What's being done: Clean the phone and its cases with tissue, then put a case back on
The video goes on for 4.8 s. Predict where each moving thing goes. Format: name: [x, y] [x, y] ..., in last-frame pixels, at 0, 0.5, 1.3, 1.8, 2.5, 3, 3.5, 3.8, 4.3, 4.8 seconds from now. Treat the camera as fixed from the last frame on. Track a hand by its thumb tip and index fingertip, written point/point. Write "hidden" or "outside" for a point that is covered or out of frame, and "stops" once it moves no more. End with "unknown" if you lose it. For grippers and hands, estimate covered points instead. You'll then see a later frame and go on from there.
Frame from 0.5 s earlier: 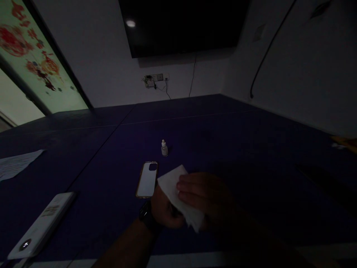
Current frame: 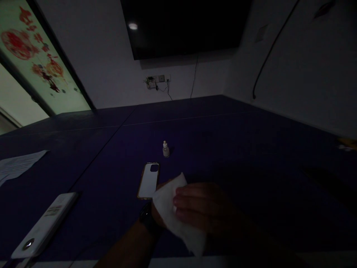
blue smartphone: hidden [179, 193] [175, 191] [177, 193] [179, 194] [180, 189] [177, 187] stops
white tissue: [178, 211] [192, 165] [170, 176] [167, 188] [171, 174] [176, 163] [189, 158] [174, 169] [175, 164] [177, 169]
right hand: [194, 222]/[176, 207] [203, 173]/[188, 165] [178, 190]/[164, 185] [176, 195]/[161, 188] [180, 182]/[165, 176] [182, 176]/[169, 170] [193, 163]/[183, 156] [182, 177]/[169, 171] stops

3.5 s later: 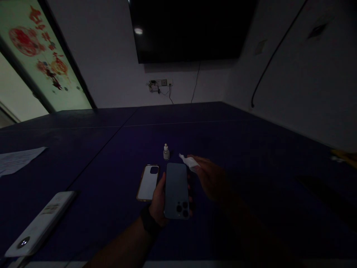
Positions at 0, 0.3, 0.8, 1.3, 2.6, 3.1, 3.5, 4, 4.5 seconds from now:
blue smartphone: [177, 190] [175, 189] [175, 189] [175, 188] [175, 188] [174, 187] [173, 187] [168, 183] [167, 183]
white tissue: [190, 162] [175, 173] [176, 167] [178, 172] [174, 170] [176, 168] [179, 170] [169, 183] [177, 182]
left hand: [166, 172]/[189, 178] [164, 172]/[182, 175] [165, 172]/[184, 179] [164, 172]/[183, 177] [163, 171]/[181, 174] [163, 170]/[179, 170] [163, 170]/[181, 172] [158, 169]/[173, 168] [158, 169]/[174, 169]
right hand: [194, 167]/[184, 160] [183, 180]/[170, 174] [183, 179]/[172, 171] [185, 181]/[172, 173] [177, 192]/[167, 173] [174, 204]/[170, 172] [176, 196]/[171, 173] [174, 212]/[166, 185] [173, 205]/[167, 188]

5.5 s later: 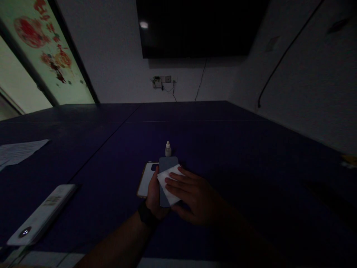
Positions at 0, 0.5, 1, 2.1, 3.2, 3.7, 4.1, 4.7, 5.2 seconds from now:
white tissue: [172, 184] [178, 180] [168, 191] [170, 183] [166, 199] [170, 197] [169, 197] [174, 188] [178, 189]
right hand: [175, 204]/[167, 188] [176, 203]/[168, 191] [173, 213]/[162, 195] [172, 201]/[165, 192] [169, 216]/[161, 203] [172, 215]/[162, 205] [177, 209]/[166, 203] [177, 205]/[166, 196] [187, 193]/[176, 187]

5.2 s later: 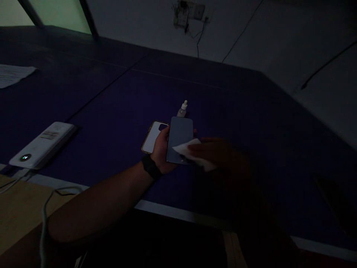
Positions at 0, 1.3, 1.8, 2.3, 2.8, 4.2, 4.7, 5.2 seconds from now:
blue smartphone: [180, 140] [199, 134] [184, 144] stops
white tissue: [194, 153] [206, 138] [185, 145] [191, 129] [196, 114] [200, 119] stops
patterned phone case with white interior: [154, 138] [161, 137] [162, 138] [163, 138] [165, 136] [198, 144] [181, 144] [180, 145]
left hand: [171, 126]/[193, 127] [162, 114]/[169, 124] [163, 121]/[168, 128] [164, 122]/[169, 128] [165, 122]/[169, 129] [191, 139]/[191, 136] [169, 137]/[161, 147] [173, 128]/[169, 135]
right hand: [205, 160]/[192, 150] [189, 141]/[204, 143] [173, 141]/[187, 142] unknown

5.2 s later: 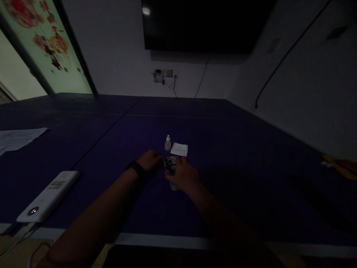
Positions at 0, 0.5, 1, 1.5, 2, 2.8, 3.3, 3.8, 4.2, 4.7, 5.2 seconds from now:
blue smartphone: [172, 171] [173, 171] [172, 172] [173, 169] [172, 169] [177, 169] [177, 169] [180, 166] [167, 151] [188, 154] [183, 158]
patterned phone case with white interior: [172, 172] [172, 171] [172, 172] [173, 170] [171, 169] [176, 170] [176, 170] [177, 168] [165, 152] [184, 154] [179, 158]
left hand: [164, 158]/[161, 165] [165, 159]/[165, 162] [167, 160]/[164, 163] [169, 156]/[166, 158] [168, 152]/[165, 151] [174, 157]/[173, 155] [172, 155]/[171, 153] [167, 154]/[167, 153] [147, 143]/[153, 143] [175, 161]/[174, 148] [177, 159]/[177, 153]
right hand: [166, 172]/[175, 160] [165, 172]/[173, 160] [164, 176]/[174, 158] [167, 176]/[175, 153] [173, 157]/[175, 149] [183, 151]/[181, 157] [181, 151]/[179, 154] [179, 155]/[180, 155] [177, 156]/[176, 157] [187, 154]/[186, 148] [177, 157]/[179, 154]

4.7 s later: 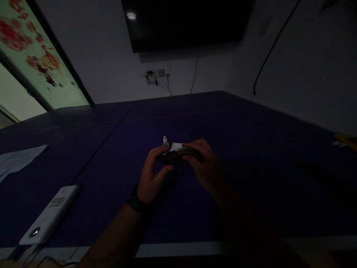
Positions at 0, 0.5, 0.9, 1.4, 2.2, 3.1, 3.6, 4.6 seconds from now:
blue smartphone: [179, 156] [176, 160] [176, 161] [175, 164] [176, 167] [169, 162] [170, 163] [165, 156]
patterned phone case with white interior: [179, 156] [176, 160] [176, 161] [175, 164] [176, 167] [169, 162] [170, 163] [165, 156]
left hand: [171, 164]/[169, 150] [173, 162]/[173, 154] [173, 162]/[172, 156] [171, 163]/[173, 158] [172, 164]/[175, 161] [154, 155]/[156, 152] [170, 161]/[170, 159] [141, 148]/[150, 150]
right hand: [181, 155]/[180, 148] [172, 160]/[176, 156] [173, 157]/[175, 156] [171, 159]/[174, 158] [174, 159]/[179, 165] [175, 155]/[175, 154] [169, 163]/[171, 159] [180, 153]/[178, 152]

